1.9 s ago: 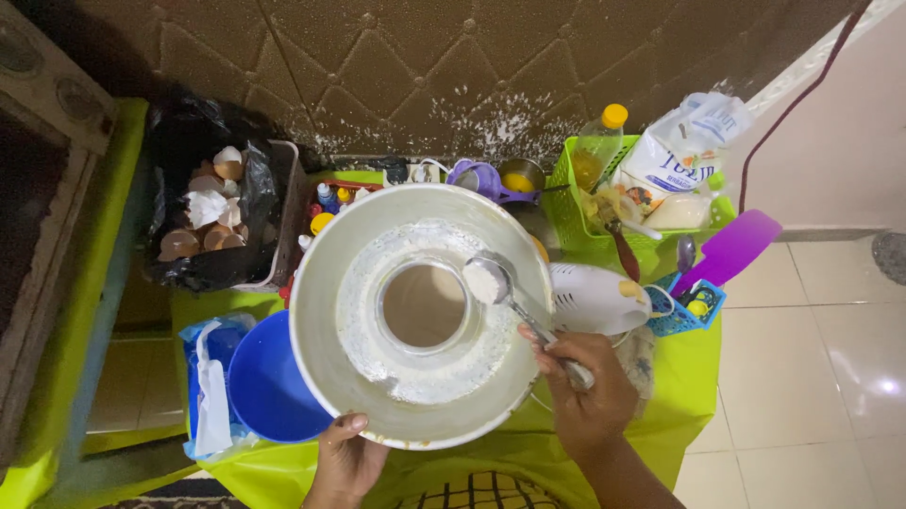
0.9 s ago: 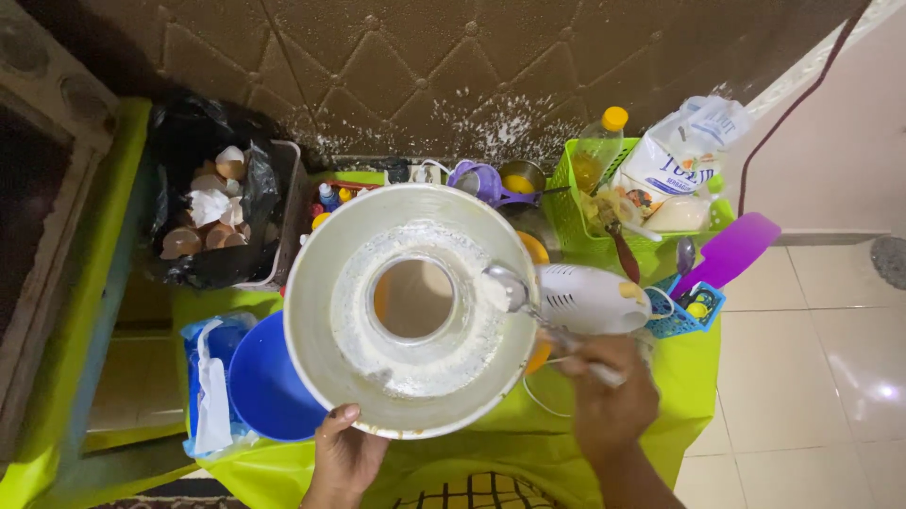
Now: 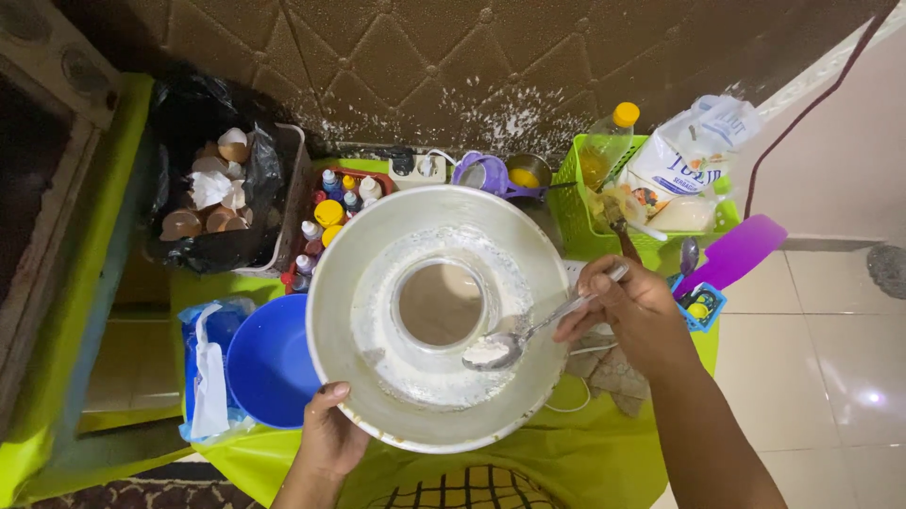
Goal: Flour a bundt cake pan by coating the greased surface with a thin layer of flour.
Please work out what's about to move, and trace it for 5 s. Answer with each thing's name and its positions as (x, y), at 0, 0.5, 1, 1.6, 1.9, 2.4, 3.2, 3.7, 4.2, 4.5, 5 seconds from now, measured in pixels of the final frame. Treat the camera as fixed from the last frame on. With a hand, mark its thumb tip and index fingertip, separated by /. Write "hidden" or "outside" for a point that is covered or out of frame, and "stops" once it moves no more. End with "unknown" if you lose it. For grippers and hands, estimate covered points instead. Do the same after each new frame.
aluminum bundt pan: (439, 315) (438, 315) (440, 324) (438, 319) (436, 316) (429, 314) (418, 295) (439, 336) (421, 299) (454, 273) (426, 344)
metal spoon: (545, 321) (549, 313) (559, 307) (560, 315) (544, 321) (581, 288) hidden hidden (702, 138) stops
left hand: (340, 390)/(370, 363) (340, 390)/(365, 354) (333, 386)/(361, 356) (331, 384)/(359, 357) (334, 384)/(362, 356) (331, 387)/(355, 352) (322, 382)/(347, 365) (310, 334)/(338, 326) (267, 302)/(303, 280) (293, 314)/(332, 295) (318, 302)/(341, 302)
right hand: (597, 281)/(591, 292) (604, 271)/(596, 284) (616, 261)/(604, 271) (610, 271)/(602, 282) (587, 290)/(579, 291) (660, 233)/(645, 257) (705, 130)/(721, 98) (543, 278)/(529, 244) (526, 281)/(535, 267) (560, 290)/(543, 285) (533, 326)/(526, 301)

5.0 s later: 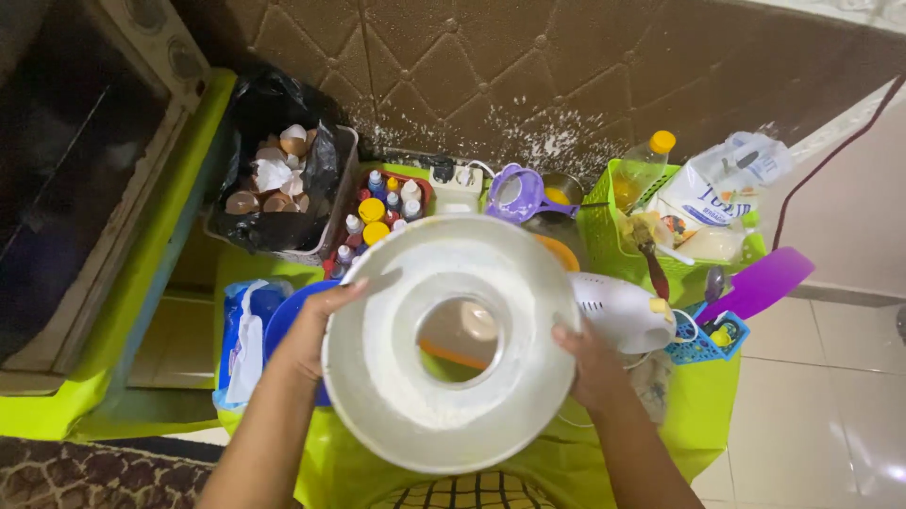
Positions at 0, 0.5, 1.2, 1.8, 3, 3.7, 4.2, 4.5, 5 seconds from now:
aluminum bundt pan: (452, 342) (484, 281) (444, 291) (507, 263) (442, 321) (453, 291) (502, 255) (456, 238) (484, 278)
left hand: (359, 289)/(377, 293) (329, 262)/(362, 262) (355, 291)/(340, 273) (291, 265)/(311, 216) (320, 322)/(336, 261) (327, 323)/(342, 288) (306, 290)/(331, 197) (350, 291)/(340, 269) (348, 278)/(355, 200)
right hand: (556, 339)/(551, 315) (595, 300)/(574, 292) (603, 326)/(621, 247) (602, 282)/(569, 273) (558, 323)/(556, 297) (554, 276)/(563, 240) (619, 284)/(595, 263) (560, 311)/(572, 267) (571, 317)/(568, 307)

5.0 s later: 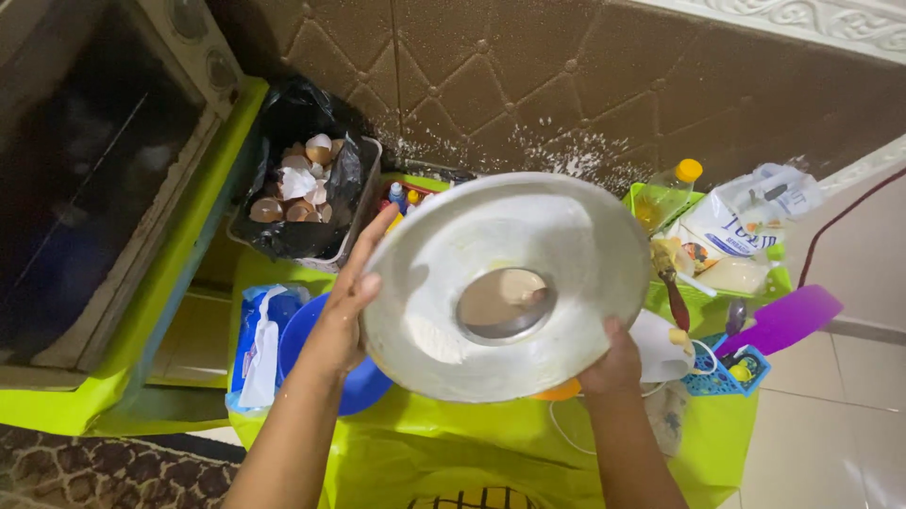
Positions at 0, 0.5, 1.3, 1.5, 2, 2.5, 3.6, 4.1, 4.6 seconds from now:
aluminum bundt pan: (505, 288) (530, 253) (541, 241) (519, 237) (533, 257) (523, 242) (514, 240) (503, 262) (500, 249)
left hand: (376, 282)/(385, 205) (420, 296)/(413, 245) (426, 320)/(425, 296) (417, 279)/(385, 252) (354, 308)/(367, 180) (394, 291)/(374, 261) (395, 293)/(383, 252) (414, 249)/(409, 196) (382, 285)/(388, 260)
right hand: (591, 333)/(587, 322) (610, 309)/(611, 283) (656, 312)/(620, 266) (670, 308)/(638, 264) (635, 297)/(612, 257) (654, 293)/(624, 249) (640, 315)/(619, 266) (630, 286)/(596, 256) (598, 293)/(576, 286)

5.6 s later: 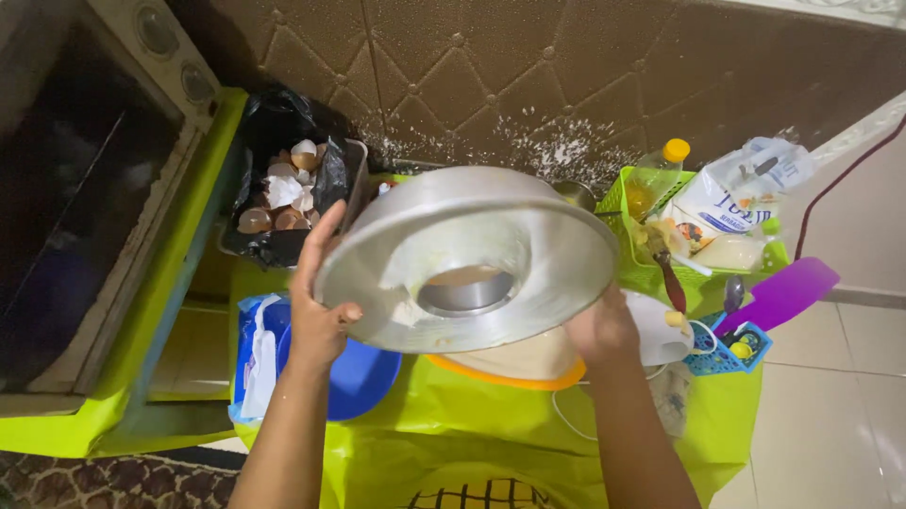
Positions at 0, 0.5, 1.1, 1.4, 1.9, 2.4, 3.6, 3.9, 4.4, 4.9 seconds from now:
aluminum bundt pan: (466, 263) (486, 235) (491, 253) (508, 237) (502, 234) (481, 246) (472, 262) (485, 267) (472, 242) (442, 240)
left hand: (365, 325)/(335, 207) (397, 340)/(388, 322) (361, 304)/(382, 200) (353, 325)/(356, 217) (402, 306)/(373, 215) (388, 275)/(377, 187) (377, 303)/(344, 263) (344, 338)/(333, 210) (358, 323)/(349, 284) (338, 313)/(318, 214)
right hand: (589, 303)/(569, 257) (583, 279)/(557, 250) (612, 272)/(576, 235) (622, 268)/(582, 232) (610, 261)/(576, 230) (601, 267)/(570, 243) (565, 297)/(584, 269) (614, 314)/(594, 266) (607, 276)/(575, 224) (584, 252)/(540, 220)

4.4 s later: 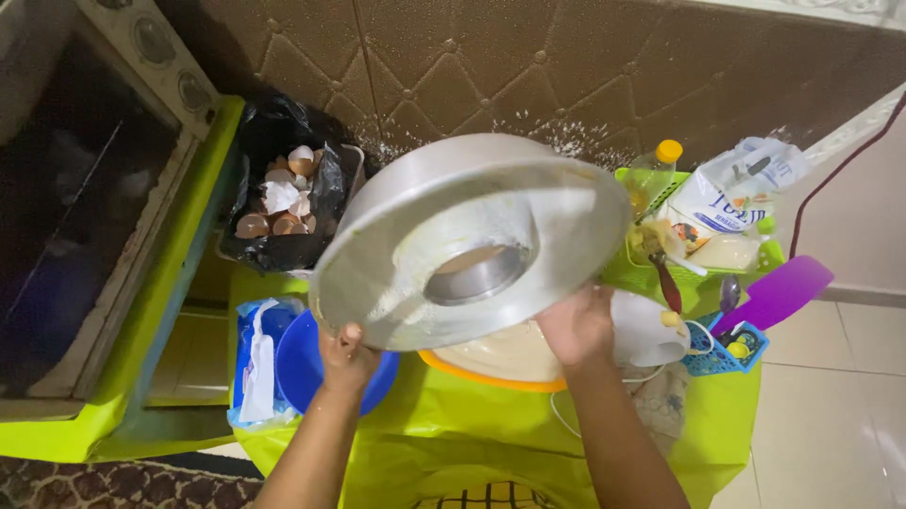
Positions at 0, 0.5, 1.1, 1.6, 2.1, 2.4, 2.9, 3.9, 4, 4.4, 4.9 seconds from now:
aluminum bundt pan: (471, 246) (441, 244) (490, 230) (466, 224) (463, 235) (490, 241) (515, 234) (495, 235) (497, 234) (516, 233) (527, 233)
left hand: (356, 325)/(348, 286) (334, 317)/(316, 217) (304, 360)/(306, 234) (357, 313)/(327, 260) (340, 313)/(319, 199) (260, 299)/(303, 174) (389, 306)/(387, 272) (408, 312)/(393, 303) (366, 316)/(383, 283) (370, 289)/(387, 258) (376, 277)/(391, 193)
right hand: (607, 283)/(575, 229) (584, 258)/(540, 225) (593, 264)/(545, 226) (583, 275)/(539, 233) (581, 276)/(542, 234) (587, 274)/(555, 233) (639, 279)/(602, 249) (580, 284)/(550, 244) (591, 284)/(559, 247) (613, 278)/(579, 237) (621, 274)/(583, 226)

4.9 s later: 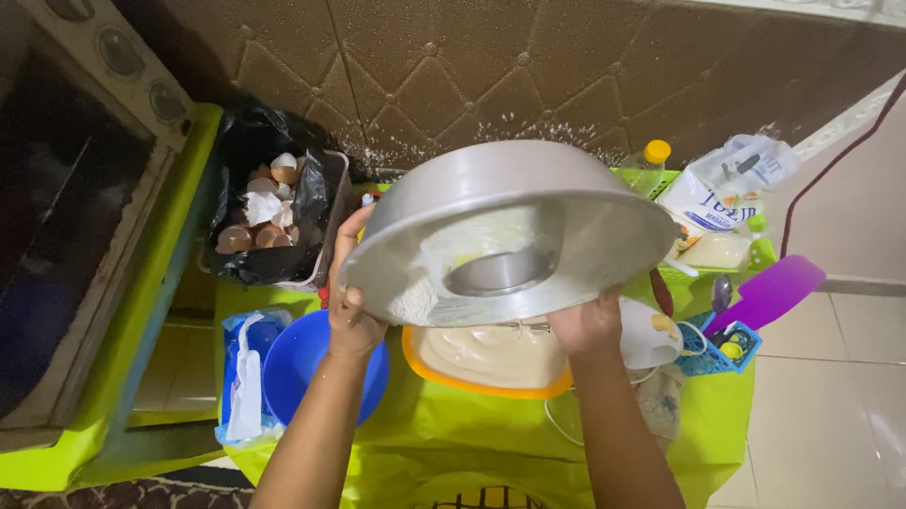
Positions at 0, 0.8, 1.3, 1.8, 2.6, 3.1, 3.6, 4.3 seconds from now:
aluminum bundt pan: (507, 238) (488, 244) (490, 244) (491, 253) (513, 249) (516, 247) (504, 245) (508, 252)
left hand: (350, 293)/(365, 203) (371, 320)/(357, 281) (368, 330)/(342, 222) (370, 325)/(363, 207) (371, 313)/(378, 275) (342, 300)/(348, 200) (381, 325)/(371, 267) (326, 329)/(346, 209)
right hand: (605, 273)/(565, 226) (613, 275)/(586, 240) (615, 276)/(591, 238) (622, 288)/(603, 243) (626, 300)/(604, 257) (594, 292)/(567, 257) (545, 290)/(572, 264) (596, 294)/(570, 250)

